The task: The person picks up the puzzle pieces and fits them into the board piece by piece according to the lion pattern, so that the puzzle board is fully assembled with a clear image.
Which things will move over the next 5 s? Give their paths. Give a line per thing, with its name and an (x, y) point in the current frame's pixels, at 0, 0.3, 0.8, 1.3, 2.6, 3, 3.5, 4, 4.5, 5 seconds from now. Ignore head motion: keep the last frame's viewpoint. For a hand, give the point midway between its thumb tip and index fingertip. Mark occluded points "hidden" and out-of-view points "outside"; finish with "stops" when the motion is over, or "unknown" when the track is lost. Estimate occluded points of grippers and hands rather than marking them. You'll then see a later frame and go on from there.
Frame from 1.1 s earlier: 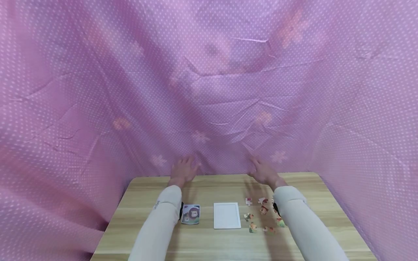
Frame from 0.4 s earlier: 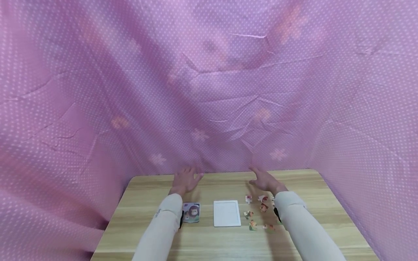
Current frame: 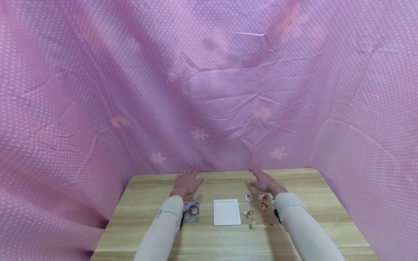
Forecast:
left hand: (199, 173) (200, 175) (204, 181) (206, 186) (213, 206) (215, 209) (215, 212) stops
right hand: (246, 176) (247, 180) (246, 185) (245, 187) (249, 198) (249, 201) (248, 200) (247, 199) (247, 199) (244, 197)

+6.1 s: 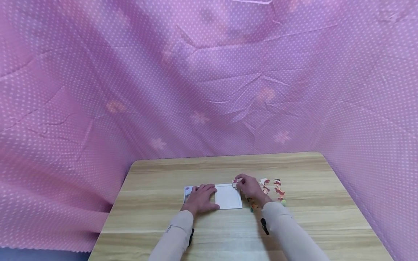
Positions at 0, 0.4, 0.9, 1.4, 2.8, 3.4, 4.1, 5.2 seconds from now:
white puzzle piece with pink spot: (236, 183) (231, 184) (228, 186) (225, 188) (220, 190) (217, 183) (219, 187) (219, 187)
left hand: (216, 197) (215, 197) (215, 196) (215, 197) (216, 199) (212, 191) (211, 189) (214, 196)
right hand: (233, 182) (230, 183) (226, 184) (224, 186) (219, 190) (216, 183) (218, 178) (239, 179)

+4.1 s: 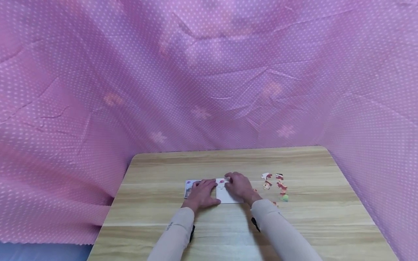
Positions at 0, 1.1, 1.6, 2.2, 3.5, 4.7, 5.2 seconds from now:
white puzzle piece with red mane patch: (266, 176) (266, 176) hidden hidden (268, 181) (263, 177) (257, 177)
left hand: (216, 191) (220, 199) (222, 203) (221, 201) (221, 202) (219, 197) (217, 193)
right hand: (222, 180) (244, 179) (253, 182) (257, 179) (267, 181) (261, 177) (254, 175)

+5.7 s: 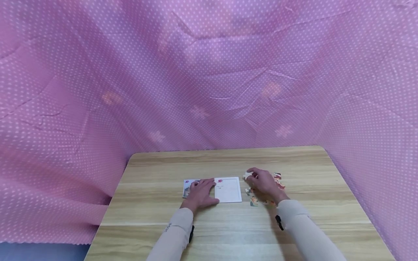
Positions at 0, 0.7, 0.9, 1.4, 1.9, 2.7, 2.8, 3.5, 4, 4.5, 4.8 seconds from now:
white puzzle piece with red mane patch: (248, 176) (241, 178) (239, 179) (233, 181) (228, 183) (227, 184) (227, 183) (227, 184) (228, 187) (230, 191) (230, 191)
right hand: (244, 175) (238, 177) (236, 178) (230, 180) (226, 182) (224, 182) (223, 181) (222, 181) (223, 185) (225, 192) (225, 192)

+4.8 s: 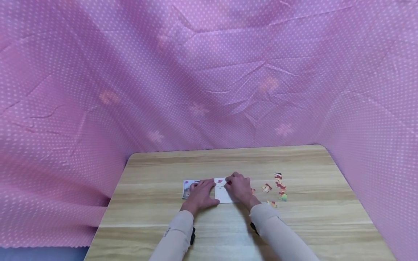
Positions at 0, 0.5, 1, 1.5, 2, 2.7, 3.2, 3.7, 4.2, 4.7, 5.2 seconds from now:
right hand: (222, 182) (221, 179) (228, 173) (236, 175) (246, 175) (259, 172) (265, 172) (272, 173) (271, 173) (272, 174) (271, 170)

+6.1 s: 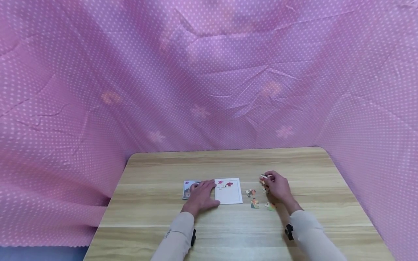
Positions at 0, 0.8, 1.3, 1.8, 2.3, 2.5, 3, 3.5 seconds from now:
red and white puzzle piece with dark corner: (264, 178) (249, 183) (240, 184) (237, 184) stops
right hand: (262, 176) (246, 182) (238, 183) (234, 183) (233, 182) (232, 183) (230, 185) (231, 186)

